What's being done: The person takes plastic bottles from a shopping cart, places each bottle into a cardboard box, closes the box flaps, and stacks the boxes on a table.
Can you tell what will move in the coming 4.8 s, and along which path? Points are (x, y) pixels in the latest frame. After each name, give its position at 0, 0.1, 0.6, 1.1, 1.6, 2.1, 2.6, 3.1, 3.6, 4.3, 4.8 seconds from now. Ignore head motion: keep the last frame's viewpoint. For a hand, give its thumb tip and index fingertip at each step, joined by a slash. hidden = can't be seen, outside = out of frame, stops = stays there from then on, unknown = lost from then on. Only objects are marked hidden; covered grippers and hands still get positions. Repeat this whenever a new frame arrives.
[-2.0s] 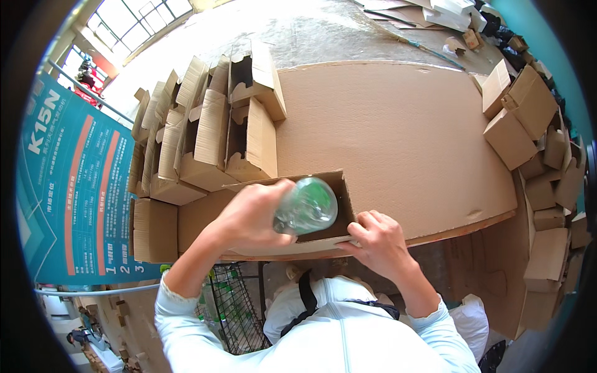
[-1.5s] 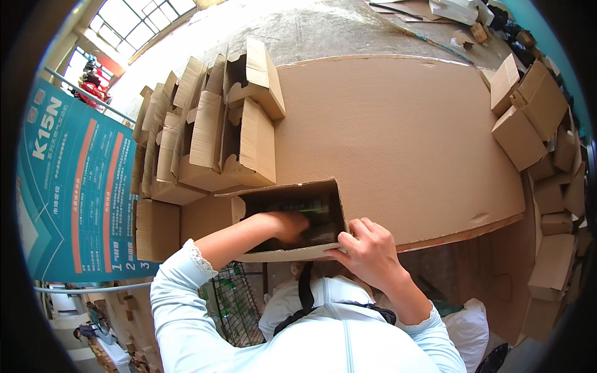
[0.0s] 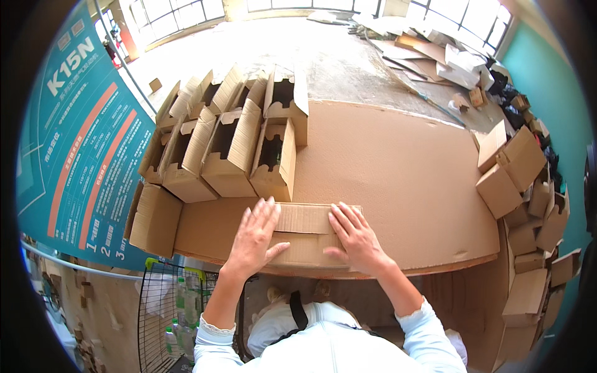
large brown cardboard box: (308, 235) (307, 235) (312, 230) (360, 197) (336, 118) (333, 104) stops
large brown cardboard box: hidden hidden hidden hidden hidden hidden (555, 227) (555, 227) (553, 227) (562, 204) (287, 230)
left hand: (285, 246)/(276, 202) (290, 254)/(277, 212) (283, 257)/(279, 217) (326, 185)/(337, 160) (296, 252)/(294, 230) (274, 260)/(274, 242) (315, 272)/(325, 259) (333, 258)/(337, 241) (339, 258)/(344, 241) (337, 258)/(341, 242) (244, 294)/(242, 285)
right hand: (324, 251)/(331, 215) (325, 268)/(330, 224) (347, 264)/(334, 214) (351, 240)/(380, 210) (324, 137)/(348, 122) (325, 135)/(347, 117) (362, 275)/(381, 252) (524, 203)/(536, 193) (545, 213)/(546, 212) (574, 225)/(574, 227) (367, 240)/(369, 242)

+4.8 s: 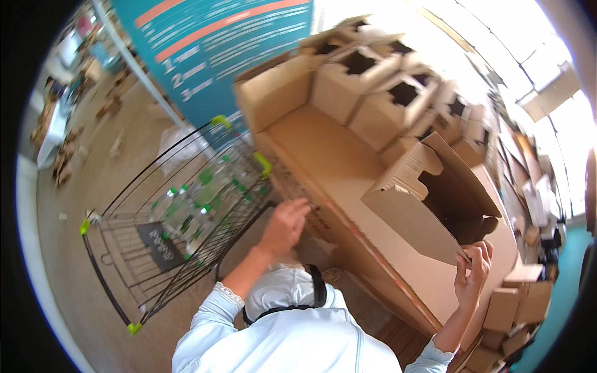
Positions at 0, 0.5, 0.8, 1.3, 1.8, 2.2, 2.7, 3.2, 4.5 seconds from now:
large brown cardboard box: (437, 200) (390, 184) (387, 188) (398, 197) (403, 205) (404, 207) (396, 214) (409, 207) (395, 204)
clear plastic bottle with green cap: hidden (215, 237) (227, 224) (219, 211) (220, 113) (409, 204) (365, 227) hidden hidden
left hand: (302, 219)/(308, 210) (218, 236)/(214, 227) (236, 237)/(229, 221) (225, 226)/(214, 212) (225, 141)/(225, 85) (386, 217)/(404, 192) (344, 224)/(352, 216) (414, 175)/(427, 162) (217, 204)/(205, 188)
right hand: (460, 253)/(464, 255) (433, 244)/(435, 235) (424, 249)/(429, 245) (415, 255)/(416, 251) (414, 251)/(413, 249) (403, 248)/(407, 246) (398, 258)/(399, 256) (417, 246)/(425, 244) (430, 256)/(438, 248)

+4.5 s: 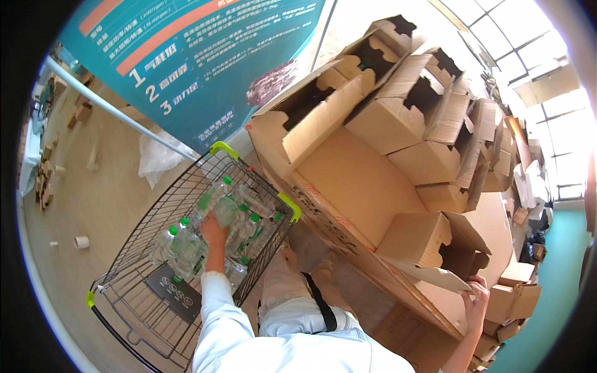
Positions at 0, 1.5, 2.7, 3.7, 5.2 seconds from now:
large brown cardboard box: (437, 250) (449, 255) (438, 252) (442, 256) (473, 200)
clear plastic bottle with green cap: (222, 211) (407, 242) hidden hidden hidden
left hand: (227, 230)/(209, 212) (396, 260)/(394, 246) (423, 245)/(453, 217) (418, 251)/(428, 222) (406, 247)/(400, 246)
right hand: (459, 293)/(465, 287) (443, 286)/(453, 285) (462, 251)/(482, 233) (435, 293)/(470, 270) (473, 206)/(475, 208)

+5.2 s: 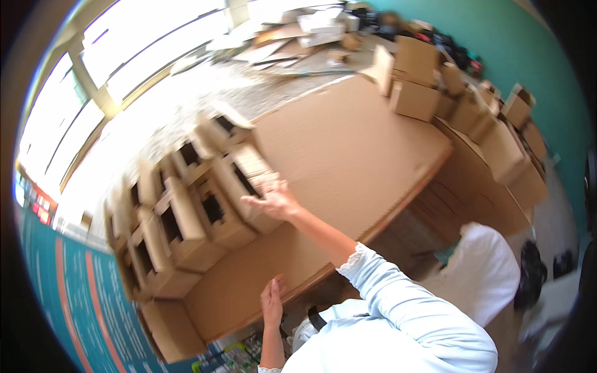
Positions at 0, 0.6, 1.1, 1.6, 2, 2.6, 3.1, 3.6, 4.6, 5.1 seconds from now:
small brown cardboard box: (415, 62) (415, 62) (420, 66) (408, 51) (323, 167) (296, 278) (309, 289) (288, 262) (291, 258) (294, 254)
clear plastic bottle with green cap: hidden hidden hidden hidden hidden outside outside outside (303, 257) (302, 253)
left hand: (274, 281)/(281, 276) (339, 244)/(330, 228) (343, 238)/(336, 224) (345, 232)/(338, 220) (331, 261)/(327, 253) outside outside outside (301, 261)/(287, 262) (293, 270)/(277, 257)
right hand: (243, 203)/(262, 178) (411, 81)/(411, 69) (385, 66)/(382, 60) (417, 40)/(417, 41) (355, 147)/(336, 150) (313, 252)/(289, 264) (336, 277)/(321, 277) (316, 272)/(308, 273) (324, 254)/(326, 253) (330, 242)/(325, 225)

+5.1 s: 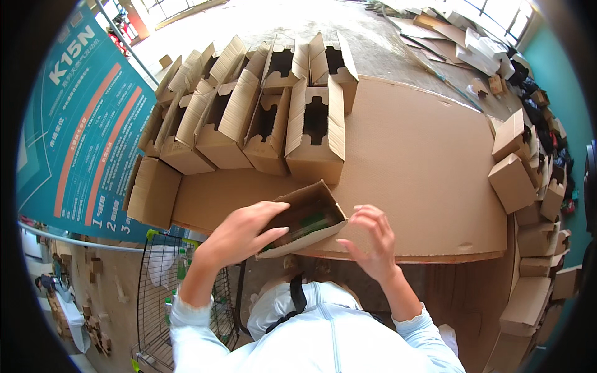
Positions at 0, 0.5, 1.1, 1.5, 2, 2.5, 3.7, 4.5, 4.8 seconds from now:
small brown cardboard box: (298, 220) (288, 223) (288, 223) (346, 232) (385, 188) (375, 89) (368, 76) stops
small brown cardboard box: (512, 183) (512, 183) (512, 183) (512, 183) (512, 183) (512, 183) (512, 183) (507, 186) (460, 182)
left hand: (284, 233)/(283, 210) (267, 245)/(247, 218) (271, 258)/(274, 222) (309, 238)/(329, 218) (339, 217)/(354, 196) (299, 233)/(303, 216) (298, 224)/(303, 206) (286, 247)/(285, 233) (279, 254)/(278, 244)
right hand: (337, 238)/(347, 221) (322, 222)/(323, 186) (323, 240)/(297, 194) (366, 264)/(369, 218) (380, 212)/(408, 189) (365, 103)/(388, 90) (415, 233)/(425, 214) (503, 190)/(507, 185) (461, 200)/(457, 194)

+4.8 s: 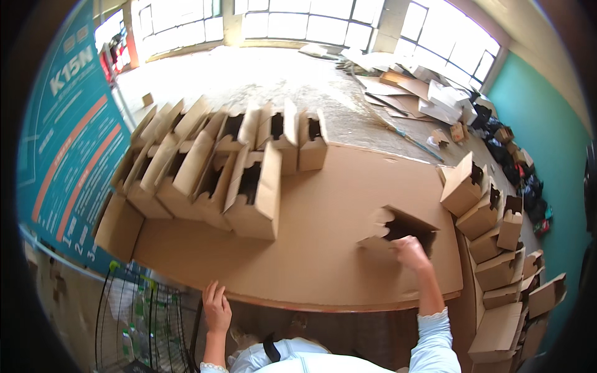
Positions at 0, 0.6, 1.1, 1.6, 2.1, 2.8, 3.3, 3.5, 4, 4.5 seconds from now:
small brown cardboard box: (399, 235) (240, 263) (251, 246) (278, 241) (239, 255) (221, 259) (203, 267) (206, 267) (205, 266) (207, 271)
clear plastic bottle with green cap: hidden (139, 350) (161, 350) (165, 353) (128, 337) (225, 257) (222, 276) hidden hidden hidden
left hand: (224, 298)/(224, 289) (146, 347)/(141, 342) (168, 358)/(164, 356) (187, 360)/(175, 352) (133, 336)/(126, 331) (220, 277)/(225, 244) (229, 275)/(228, 269) (226, 272)/(229, 257) (189, 280)/(172, 263) (200, 296)/(196, 264)
right hand: (403, 251)/(398, 246) (259, 278)/(251, 269) (284, 266)/(277, 249) (314, 261)/(313, 246) (274, 275)/(268, 265) (248, 281)/(249, 277) (232, 286)/(232, 283) (235, 284)/(234, 277) (233, 270)/(239, 247) (233, 293)/(213, 250)

